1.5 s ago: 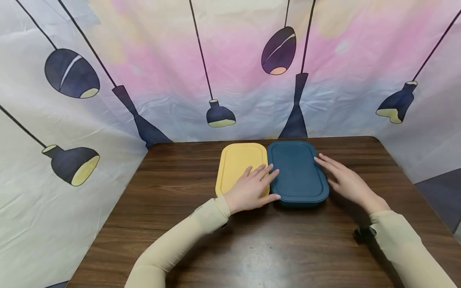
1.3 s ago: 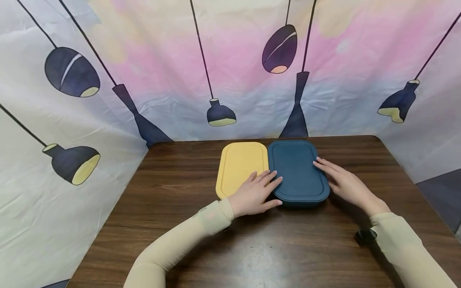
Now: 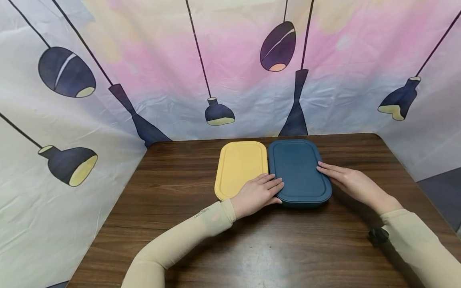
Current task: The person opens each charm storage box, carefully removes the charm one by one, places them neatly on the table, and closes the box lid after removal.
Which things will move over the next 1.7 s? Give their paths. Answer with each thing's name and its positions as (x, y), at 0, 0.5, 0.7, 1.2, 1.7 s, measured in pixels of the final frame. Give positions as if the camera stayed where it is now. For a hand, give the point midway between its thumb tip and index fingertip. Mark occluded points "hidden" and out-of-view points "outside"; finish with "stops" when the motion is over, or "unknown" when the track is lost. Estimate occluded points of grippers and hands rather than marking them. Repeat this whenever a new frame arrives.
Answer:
dark blue box lid: (299, 170) (300, 170) (300, 170) (301, 165) (301, 157)
left hand: (278, 193) (279, 194) (279, 193) (279, 186) (277, 170)
right hand: (320, 177) (321, 176) (322, 176) (324, 169) (323, 160)

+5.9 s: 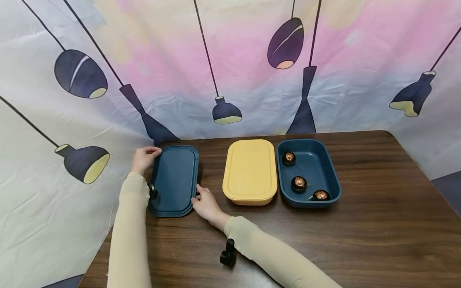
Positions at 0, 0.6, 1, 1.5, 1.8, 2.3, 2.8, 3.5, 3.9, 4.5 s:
dark blue box lid: (174, 180) (174, 190) (170, 192) (169, 191) (169, 191) (165, 193) stops
left hand: (153, 150) (155, 163) (149, 168) (145, 169) (145, 170) (141, 162) (159, 142) (227, 132) (266, 154) (283, 190)
right hand: (188, 191) (185, 194) (180, 196) (179, 199) (177, 200) (177, 186) (194, 159) (257, 129) (285, 122) (302, 120)

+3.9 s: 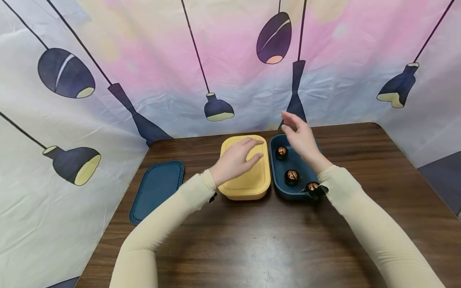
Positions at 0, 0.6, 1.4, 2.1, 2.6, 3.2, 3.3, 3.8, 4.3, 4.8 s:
yellow box lid: (244, 165) (244, 165) (244, 165) (244, 165) (244, 165) (243, 164) (243, 164) (243, 162) (240, 158) (234, 149)
left hand: (258, 149) (276, 184) (275, 189) (259, 190) (244, 194) (243, 195) (243, 194) (243, 191) (240, 188) (231, 173)
right hand: (276, 117) (292, 115) (280, 132) (264, 133) (256, 136) (254, 137) (254, 137) (255, 134) (255, 133) (249, 125)

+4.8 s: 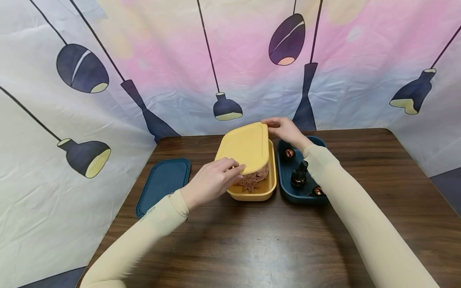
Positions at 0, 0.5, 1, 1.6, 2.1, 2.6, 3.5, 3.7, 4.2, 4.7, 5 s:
yellow box lid: (243, 149) (233, 139) (224, 135) (210, 148) (207, 159) (204, 166) (197, 173) (196, 175) (196, 180) stops
left hand: (239, 173) (221, 161) (201, 159) (192, 164) (189, 169) (185, 176) (172, 188) (171, 192) (170, 203) (169, 209) (168, 208)
right hand: (258, 125) (250, 114) (238, 108) (221, 113) (211, 122) (203, 132) (200, 148) (201, 152) (199, 163) (195, 165) (197, 159)

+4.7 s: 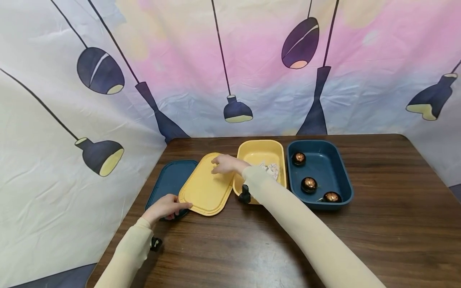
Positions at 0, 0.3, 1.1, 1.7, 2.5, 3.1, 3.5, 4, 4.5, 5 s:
shiny bronze ball ornament: (299, 159) (299, 159) (299, 159) (299, 159) (299, 159) (299, 158) (299, 158) (300, 155) (301, 145) (325, 133)
left hand: (178, 209) (178, 208) (192, 163) (226, 168) (235, 178) stops
right hand: (205, 166) (207, 160) (242, 132) (285, 130) (295, 146) (295, 156) (293, 157) (291, 157) (295, 145) (320, 133)

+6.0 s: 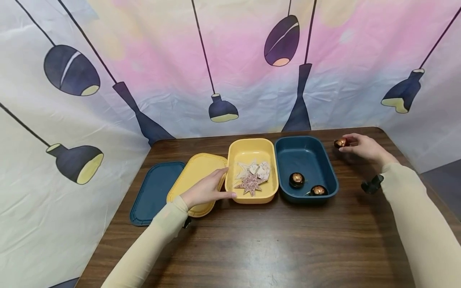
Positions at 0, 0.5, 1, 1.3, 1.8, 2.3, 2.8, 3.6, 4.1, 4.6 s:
right hand: (337, 142) (338, 148) (337, 147) (338, 147) (337, 146) (339, 147) (340, 141) (312, 127) (296, 131) (287, 149)

